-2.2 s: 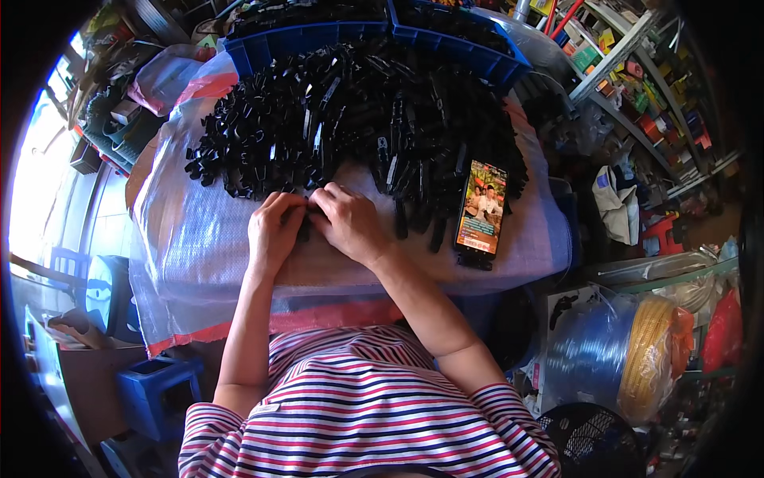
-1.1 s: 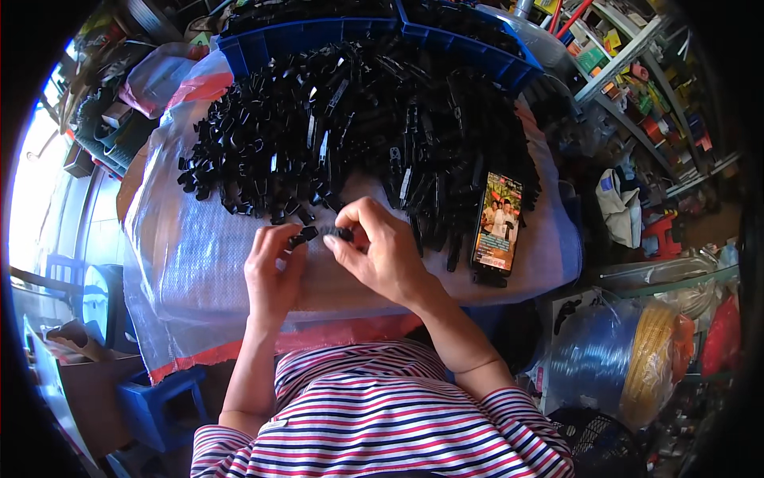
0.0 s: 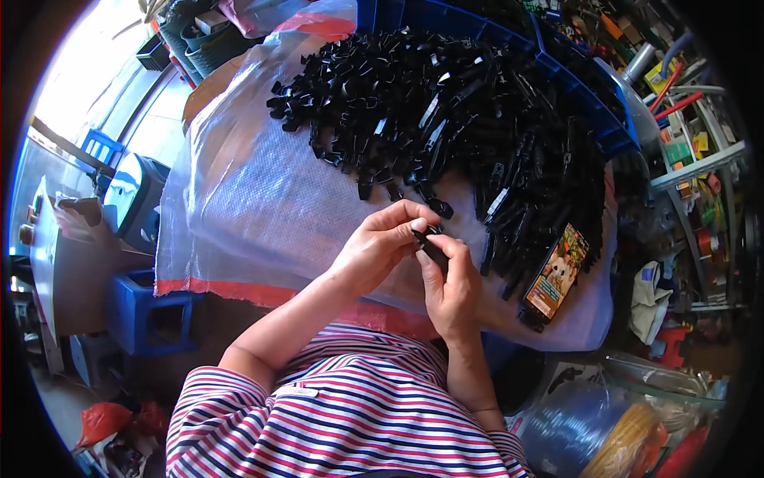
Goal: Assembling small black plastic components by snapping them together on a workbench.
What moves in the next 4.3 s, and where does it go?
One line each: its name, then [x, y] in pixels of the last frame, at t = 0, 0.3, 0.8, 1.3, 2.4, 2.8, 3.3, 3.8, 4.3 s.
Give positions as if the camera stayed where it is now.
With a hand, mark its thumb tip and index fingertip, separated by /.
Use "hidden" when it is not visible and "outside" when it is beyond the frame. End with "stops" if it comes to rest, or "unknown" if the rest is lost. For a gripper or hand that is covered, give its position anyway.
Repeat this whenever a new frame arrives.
long black plastic lever: [432, 250] [463, 252] [441, 249] [405, 227] [348, 194] [353, 194] [368, 203] [378, 210] [406, 228]
long black plastic lever: hidden hidden hidden hidden [476, 250] [474, 256] [459, 255] [446, 257] [445, 252]
small black plastic cap: hidden hidden hidden hidden [375, 206] [378, 217] [392, 223] [407, 230] [418, 234]
left hand: [421, 214]/[430, 217] [422, 213]/[432, 216] [431, 228]/[435, 227] [387, 209]/[410, 215] [366, 202]/[372, 194] [367, 211]/[374, 201] [383, 218]/[397, 212] [401, 218]/[405, 211] [424, 239]/[436, 228]
right hand: [421, 256]/[432, 237] [458, 264]/[460, 249] [450, 261]/[446, 256] [462, 242]/[477, 238] [471, 251]/[479, 234] [468, 260]/[475, 234] [449, 261]/[464, 242] [441, 267]/[455, 249] [436, 249]/[450, 237]

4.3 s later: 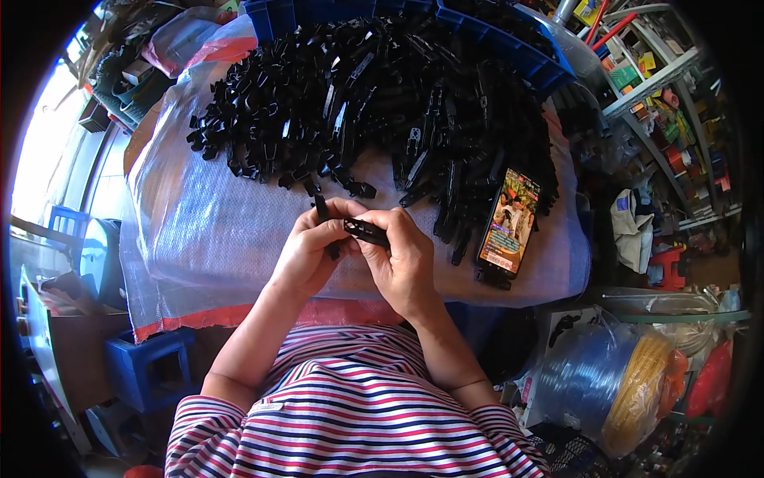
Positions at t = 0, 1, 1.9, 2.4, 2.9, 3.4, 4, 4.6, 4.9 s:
long black plastic lever: [325, 220] [328, 224] [283, 202] [263, 193] [303, 202] [307, 206] [300, 227] [304, 226] [307, 226]
long black plastic lever: [368, 233] [377, 234] hidden hidden [315, 194] [318, 199] [310, 222] [316, 219] [320, 218]
small black plastic cap: [340, 223] [364, 226] hidden hidden hidden hidden hidden hidden hidden
long black plastic lever: hidden hidden [413, 205] [405, 201] [353, 220] [387, 228] [347, 225] [344, 219] [342, 215]
long black plastic lever: hidden hidden hidden hidden hidden hidden hidden [400, 189] [383, 225]
left hand: [344, 226]/[357, 212] [360, 215]/[357, 214] [301, 186]/[291, 175] [285, 197]/[288, 185] [340, 197]/[343, 187] [346, 197]/[350, 196] [331, 211]/[345, 207] [310, 195]/[308, 179] [316, 218]/[324, 197]
right hand: [358, 232]/[368, 216] [385, 242]/[388, 239] [418, 205]/[413, 191] [399, 204]/[404, 191] [356, 233]/[352, 210] [388, 234]/[389, 225] [363, 223]/[365, 218] [406, 202]/[410, 192] [376, 233]/[386, 211]

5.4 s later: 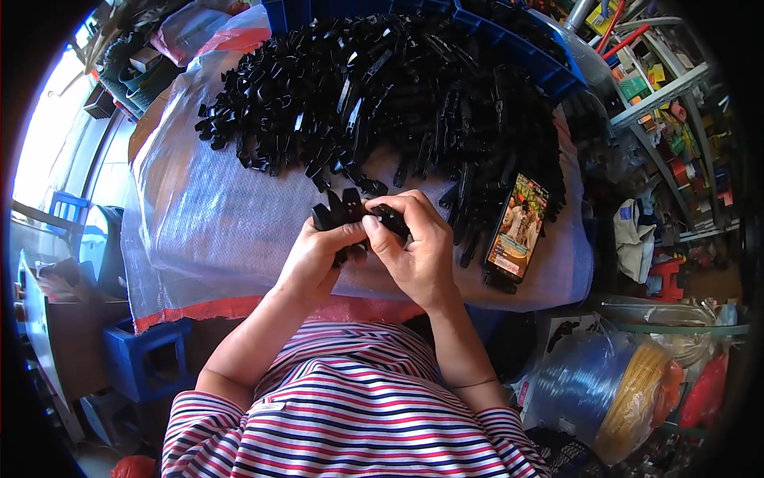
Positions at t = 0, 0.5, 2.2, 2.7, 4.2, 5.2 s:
long black plastic lever: [390, 221] [395, 232] [347, 222] [379, 197] hidden hidden
long black plastic lever: hidden hidden hidden hidden [402, 180] [361, 229]
left hand: [362, 219]/[367, 213] [356, 216]/[366, 212] [330, 199]/[351, 196] [358, 205]/[375, 182] [314, 212]/[324, 201] [334, 204]/[344, 211]
right hand: [370, 220]/[376, 205] [372, 230]/[382, 213] [352, 230]/[366, 193] [369, 217]/[375, 179] [411, 178]/[410, 173] [340, 233]/[353, 206]

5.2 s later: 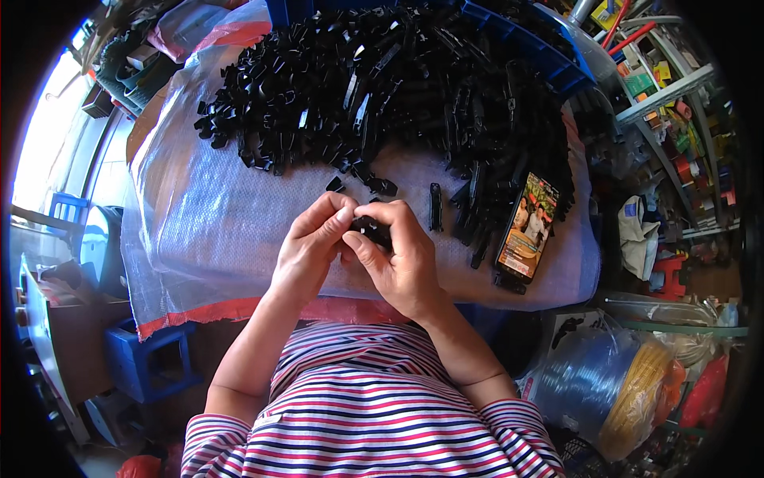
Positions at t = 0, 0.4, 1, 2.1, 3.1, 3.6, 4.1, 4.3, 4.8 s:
long black plastic lever: [374, 232] [382, 226] [377, 230] [317, 204] [318, 214] [326, 208] [331, 232] [297, 221] [214, 173]
small black plastic cap: [344, 214] [352, 216] [359, 221] hidden hidden hidden hidden hidden hidden
long black plastic lever: [436, 207] [436, 207] [436, 207] [436, 207] [371, 231] [396, 233] [372, 235] [312, 213] [222, 157]
left hand: [345, 206]/[355, 212] [341, 196]/[357, 204] [349, 204]/[360, 209] [290, 182]/[319, 181] [350, 219]/[352, 210] [354, 202]/[359, 201] [363, 218]/[360, 218] [312, 211]/[325, 207] [240, 167]/[237, 166]
right hand: [351, 236]/[365, 208] [386, 237]/[389, 226] [386, 239]/[391, 235] [403, 224]/[417, 210] [358, 242]/[368, 215] [411, 241]/[405, 231] [384, 235]/[384, 237] [342, 214]/[349, 214] [315, 187]/[309, 180]

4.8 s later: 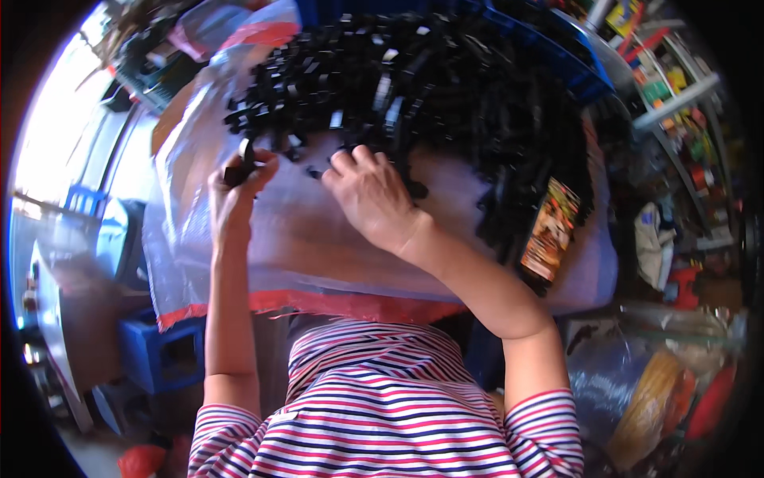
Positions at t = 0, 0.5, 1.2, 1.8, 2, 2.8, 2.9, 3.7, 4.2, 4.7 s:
long black plastic lever: [238, 171] [305, 180] [303, 190] [327, 204] [326, 203] [334, 204] [335, 204] [335, 211] [431, 188] hidden
long black plastic lever: [247, 155] [270, 162] [313, 175] [340, 184] [340, 183] [336, 185] [336, 185] [338, 187] hidden hidden
long black plastic lever: hidden hidden [383, 197] [380, 217] [380, 220] [405, 218] [403, 219] [378, 208] hidden hidden
left hand: [265, 165]/[261, 165] [316, 185]/[324, 165] [345, 196]/[330, 186] [353, 192]/[363, 187] [354, 192]/[362, 190] [372, 198]/[373, 192] [373, 198]/[373, 193] [367, 200]/[367, 194] [439, 215]/[441, 191] [311, 201]/[316, 184]
right hand: [339, 187]/[333, 179] [381, 199]/[377, 186] [361, 212]/[368, 164] [365, 224]/[371, 195] [367, 229]/[372, 196] [413, 225]/[415, 216] [415, 226]/[416, 221] [392, 213]/[391, 209] [420, 223]/[449, 171] [577, 22]/[576, 31]

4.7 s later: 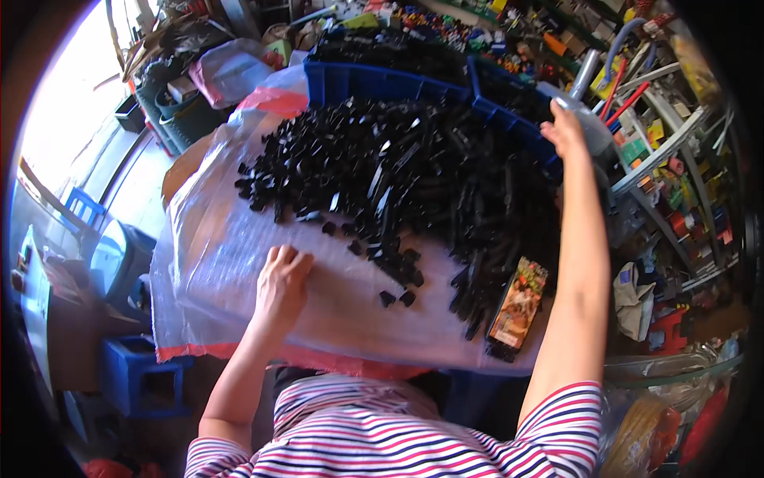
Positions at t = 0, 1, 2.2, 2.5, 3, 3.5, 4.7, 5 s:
small black plastic cap: [310, 267] [336, 268] [366, 284] [370, 290] hidden hidden hidden hidden
long black plastic lever: hidden [382, 263] [388, 297] [381, 298] [327, 254] hidden [354, 274] [351, 276]
long black plastic lever: hidden hidden hidden hidden [397, 271] [412, 272] [393, 302] [408, 299]
left hand: [305, 269]/[311, 255] [327, 260]/[340, 251] [355, 273]/[368, 272] [366, 282]/[374, 280] [309, 238]/[328, 237] [348, 264]/[345, 247] [379, 292]/[385, 279] [380, 283]/[388, 283]
right hand: [550, 99]/[550, 108] [379, 270]/[385, 246] [397, 305]/[396, 296] [389, 305]/[390, 301] [393, 275]/[402, 260] [426, 273]/[408, 263] [376, 306]/[385, 287] [390, 299]/[400, 287]

